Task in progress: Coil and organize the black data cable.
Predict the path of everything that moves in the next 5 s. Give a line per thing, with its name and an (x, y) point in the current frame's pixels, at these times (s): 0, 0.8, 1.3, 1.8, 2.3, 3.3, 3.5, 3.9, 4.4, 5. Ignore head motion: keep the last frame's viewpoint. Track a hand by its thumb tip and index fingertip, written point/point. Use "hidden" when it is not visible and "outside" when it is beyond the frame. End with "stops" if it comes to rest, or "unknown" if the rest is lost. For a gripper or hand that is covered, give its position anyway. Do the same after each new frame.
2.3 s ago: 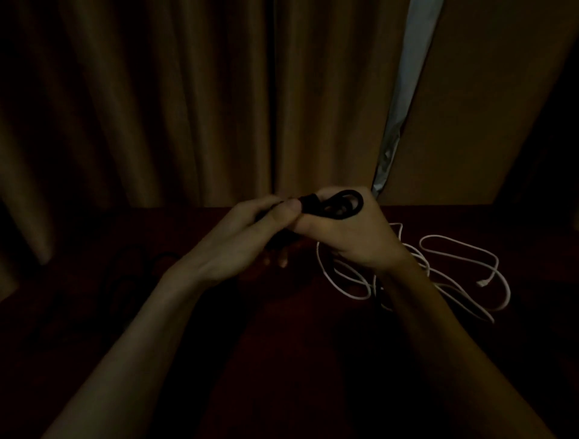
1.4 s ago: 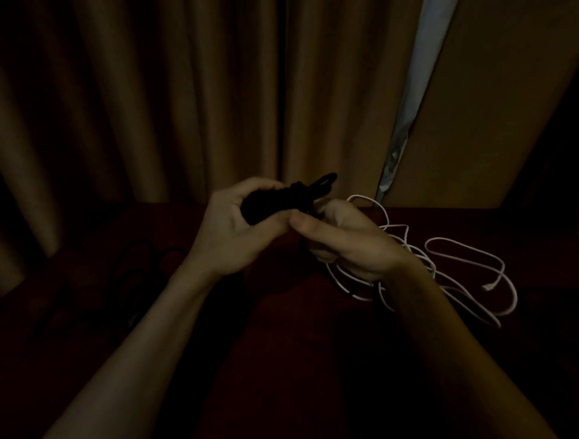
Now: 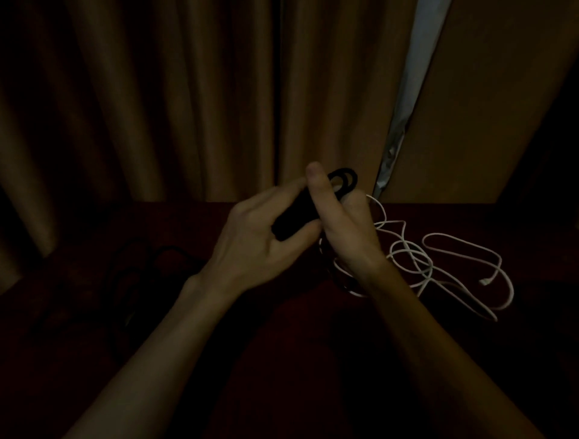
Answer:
black data cable: (305, 205) (297, 203) (298, 196) (285, 187) (300, 193) (297, 238) (287, 224) (276, 192) (289, 224) (299, 205)
left hand: (317, 215)/(315, 174) (287, 180)/(319, 187) (318, 228)/(299, 172) (293, 194)/(287, 171) (297, 199)/(314, 207) (313, 253)/(295, 238) (301, 230)/(291, 214) (285, 197)/(289, 181) (292, 210)/(312, 220) (304, 222)/(305, 211)
right hand: (309, 174)/(309, 211) (319, 202)/(289, 173) (312, 183)/(300, 192) (310, 184)/(300, 215) (310, 197)/(289, 167) (314, 216)/(307, 216) (305, 213)/(295, 213) (298, 205)/(308, 225) (305, 225)/(288, 188) (305, 213)/(296, 208)

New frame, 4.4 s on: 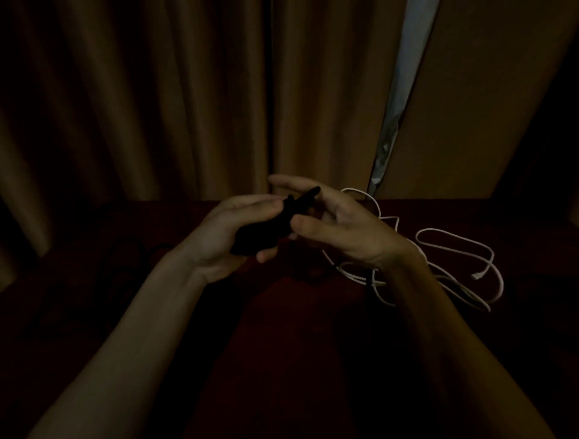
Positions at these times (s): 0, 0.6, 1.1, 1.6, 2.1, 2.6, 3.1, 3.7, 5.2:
black data cable: (279, 221) (288, 202) (280, 206) (267, 190) (244, 190) (239, 135) (300, 260) (280, 220) (299, 276)
left hand: (280, 207)/(301, 216) (292, 218)/(295, 208) (295, 209)/(287, 165) (275, 193)/(279, 172) (251, 191)/(255, 178) (231, 103)/(243, 103) (324, 281)/(326, 257) (289, 224)/(302, 211) (317, 298)/(308, 253)
right hand: (294, 221)/(277, 185) (294, 209)/(285, 205) (283, 183)/(291, 210) (290, 216)/(295, 232) (309, 233)/(327, 231) (321, 186)/(320, 225) (320, 201)/(341, 240) (319, 245)/(321, 250) (325, 273)/(306, 276)

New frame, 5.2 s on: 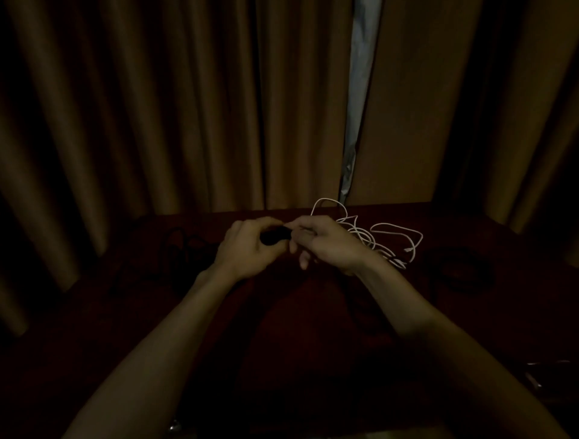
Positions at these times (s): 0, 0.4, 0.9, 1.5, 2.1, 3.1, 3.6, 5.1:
black data cable: (280, 234) (275, 221) (281, 253) (292, 260) (275, 227) (281, 223) (276, 220) (283, 219)
left hand: (289, 240)/(286, 224) (274, 220)/(278, 212) (280, 248)/(286, 240) (302, 274)/(302, 243) (285, 231)/(276, 213) (282, 209)/(279, 210) (278, 205)/(270, 203) (292, 226)/(288, 196)
right hand: (294, 231)/(285, 235) (292, 238)/(293, 261) (288, 264)/(300, 271) (309, 251)/(302, 258) (299, 237)/(293, 252) (296, 229)/(289, 267) (296, 250)/(282, 247) (288, 197)/(283, 223)

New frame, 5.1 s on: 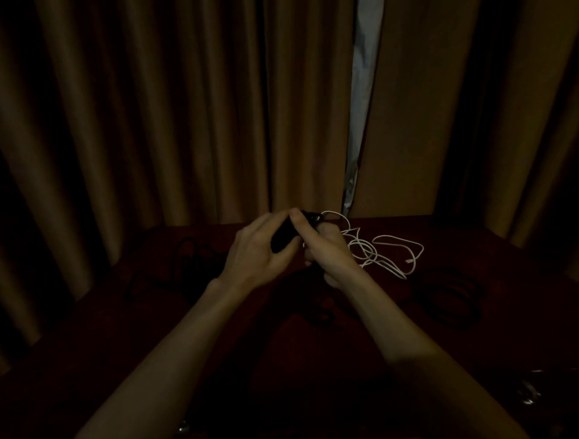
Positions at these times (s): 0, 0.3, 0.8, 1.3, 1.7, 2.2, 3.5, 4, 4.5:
black data cable: (289, 229) (276, 216) (284, 238) (286, 225) (261, 216) (252, 221) (260, 213) (278, 228) (289, 233)
left hand: (297, 235)/(294, 209) (280, 219)/(278, 208) (286, 225)/(301, 234) (296, 234)/(296, 210) (270, 219)/(270, 205) (260, 223)/(261, 210) (267, 218)/(271, 204) (280, 218)/(293, 226) (293, 228)/(299, 225)
right hand: (294, 209)/(289, 233) (298, 227)/(287, 234) (287, 231)/(284, 225) (285, 227)/(282, 228) (294, 246)/(290, 247) (302, 236)/(315, 245) (274, 223)/(271, 243) (283, 233)/(279, 203) (292, 229)/(291, 224)

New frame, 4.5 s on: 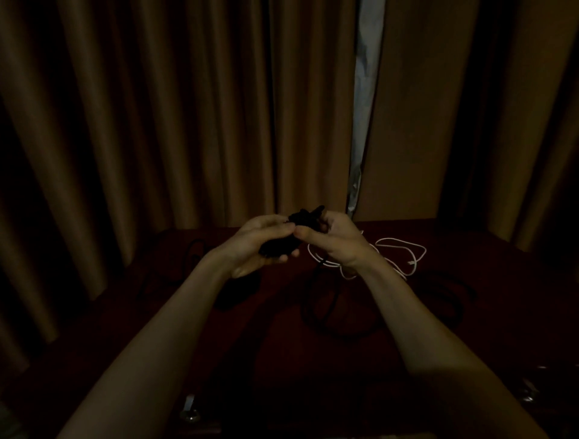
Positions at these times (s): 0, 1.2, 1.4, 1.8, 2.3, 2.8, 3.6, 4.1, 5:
black data cable: (293, 233) (303, 228) (304, 226) (291, 205) (290, 214) (284, 197) (296, 201) (279, 191) (279, 196)
left hand: (297, 228)/(302, 225) (298, 222)/(299, 225) (313, 246)/(308, 208) (287, 208)/(292, 204) (288, 206)/(295, 212) (290, 203)/(285, 188) (298, 218)/(294, 190) (275, 192)/(282, 192) (283, 199)/(277, 189)
right hand: (296, 229)/(296, 224) (306, 225)/(305, 234) (301, 207)/(306, 229) (301, 210)/(306, 224) (295, 209)/(294, 215) (291, 189)/(304, 207) (290, 193)/(290, 201) (291, 200)/(292, 206) (290, 196)/(293, 207)

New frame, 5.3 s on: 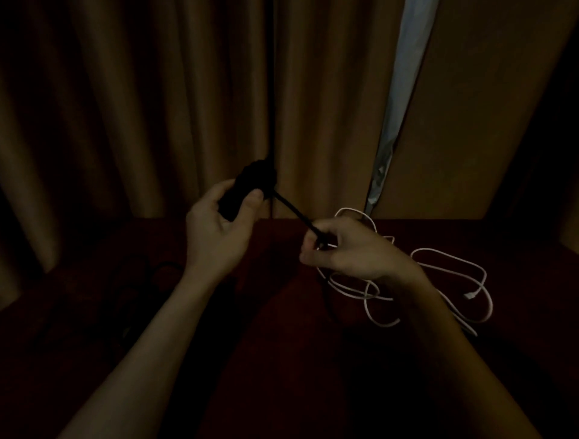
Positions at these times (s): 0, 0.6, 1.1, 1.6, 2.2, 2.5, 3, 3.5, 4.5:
black data cable: (248, 187) (228, 197) (278, 201) (298, 201) (300, 206) (285, 192) (322, 210) (290, 202) (284, 207)
left hand: (254, 188)/(248, 178) (232, 197)/(228, 196) (283, 208)/(276, 191) (284, 198)/(302, 207) (312, 231)/(297, 184) (286, 200)/(287, 189) (306, 215)/(303, 196) (288, 207)/(296, 203) (281, 202)/(293, 202)
right hand: (300, 256)/(305, 256) (346, 249)/(366, 246) (316, 199)/(305, 211) (302, 217)/(292, 204) (306, 197)/(300, 211) (307, 195)/(299, 217) (309, 196)/(298, 209) (317, 199)/(290, 205) (259, 239)/(284, 179)

